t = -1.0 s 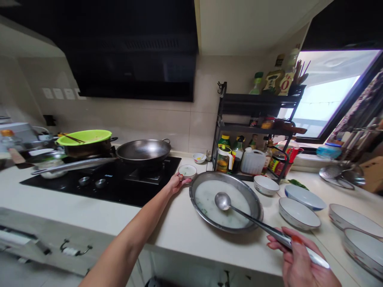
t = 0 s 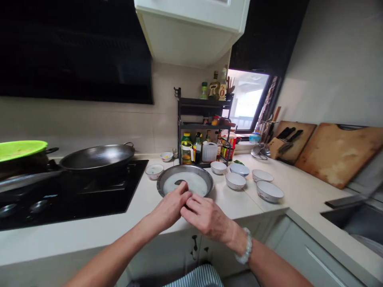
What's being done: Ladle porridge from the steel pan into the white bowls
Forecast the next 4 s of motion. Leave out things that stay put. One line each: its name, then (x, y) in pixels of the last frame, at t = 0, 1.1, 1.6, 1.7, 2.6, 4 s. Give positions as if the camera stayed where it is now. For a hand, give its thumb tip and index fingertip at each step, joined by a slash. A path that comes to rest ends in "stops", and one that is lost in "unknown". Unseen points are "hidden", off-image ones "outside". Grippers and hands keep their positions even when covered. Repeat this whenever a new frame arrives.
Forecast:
steel ladle: (181, 185) (159, 190) (162, 187) (164, 187) (163, 181) (185, 167)
white patterned bowl: (235, 181) (234, 180) (227, 189) (227, 189) (225, 184) (222, 179)
left hand: (189, 204)/(194, 203) (154, 179)/(156, 184) (161, 178)/(162, 184) (164, 179)/(165, 185) (152, 173)/(157, 174) (176, 159)/(181, 159)
right hand: (186, 212)/(180, 213) (234, 184)/(237, 184) (233, 191)/(235, 192) (233, 191)/(234, 191) (232, 185)/(232, 187) (228, 178)/(228, 181)

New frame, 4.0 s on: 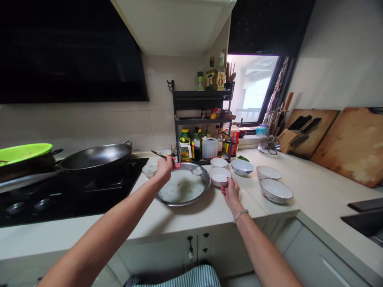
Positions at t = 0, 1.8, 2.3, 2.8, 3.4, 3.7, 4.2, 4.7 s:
steel ladle: (179, 165) hidden (175, 175) (175, 171) (175, 167) (178, 165) (190, 161) (206, 166)

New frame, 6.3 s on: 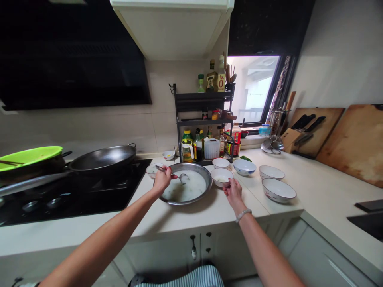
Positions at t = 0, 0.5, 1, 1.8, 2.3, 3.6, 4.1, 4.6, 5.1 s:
steel ladle: (174, 175) (172, 173) (173, 171) (177, 168) (188, 164) (213, 169) (209, 165) (175, 168) (170, 177)
left hand: (171, 169)/(170, 171) (166, 167)/(164, 165) (166, 165)/(166, 165) (172, 163)/(170, 162) (183, 158)/(181, 157) (215, 167)/(212, 170) (206, 160)/(204, 164) (170, 163)/(168, 165) (165, 170)/(163, 172)

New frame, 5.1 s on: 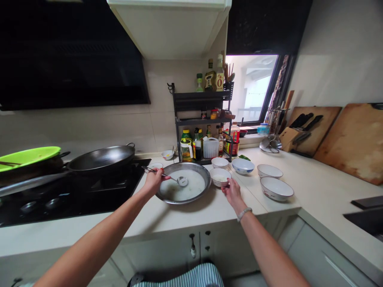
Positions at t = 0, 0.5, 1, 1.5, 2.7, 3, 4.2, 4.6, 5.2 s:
steel ladle: (169, 176) (170, 174) (173, 171) (179, 167) (202, 165) (184, 169) (179, 170) (180, 168) (195, 163)
left hand: (164, 169)/(162, 171) (165, 166)/(162, 166) (167, 165)/(165, 164) (174, 160)/(172, 159) (196, 160)/(195, 163) (181, 163)/(181, 165) (174, 164)/(171, 163) (175, 163)/(174, 162) (191, 157)/(190, 157)

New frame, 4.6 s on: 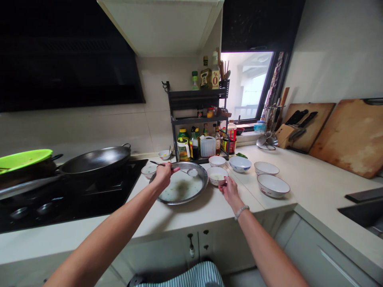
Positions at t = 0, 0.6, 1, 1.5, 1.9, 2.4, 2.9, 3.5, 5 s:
steel ladle: (177, 168) (191, 163) (206, 166) (190, 164) (171, 177) (163, 185) (164, 188) (152, 188) (153, 177)
left hand: (171, 163)/(170, 162) (188, 157)/(186, 157) (208, 165)/(205, 167) (184, 161)/(184, 163) (168, 171)/(166, 173) (159, 180)/(158, 184) (161, 185)/(162, 187) (147, 184)/(149, 187) (143, 171)/(146, 173)

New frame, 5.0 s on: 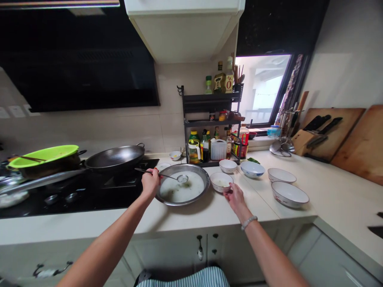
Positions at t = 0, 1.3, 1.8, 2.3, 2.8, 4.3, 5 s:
steel ladle: (165, 176) (176, 169) (192, 172) (211, 176) (186, 166) (170, 174) (177, 170)
left hand: (156, 169)/(159, 172) (168, 162)/(170, 164) unknown

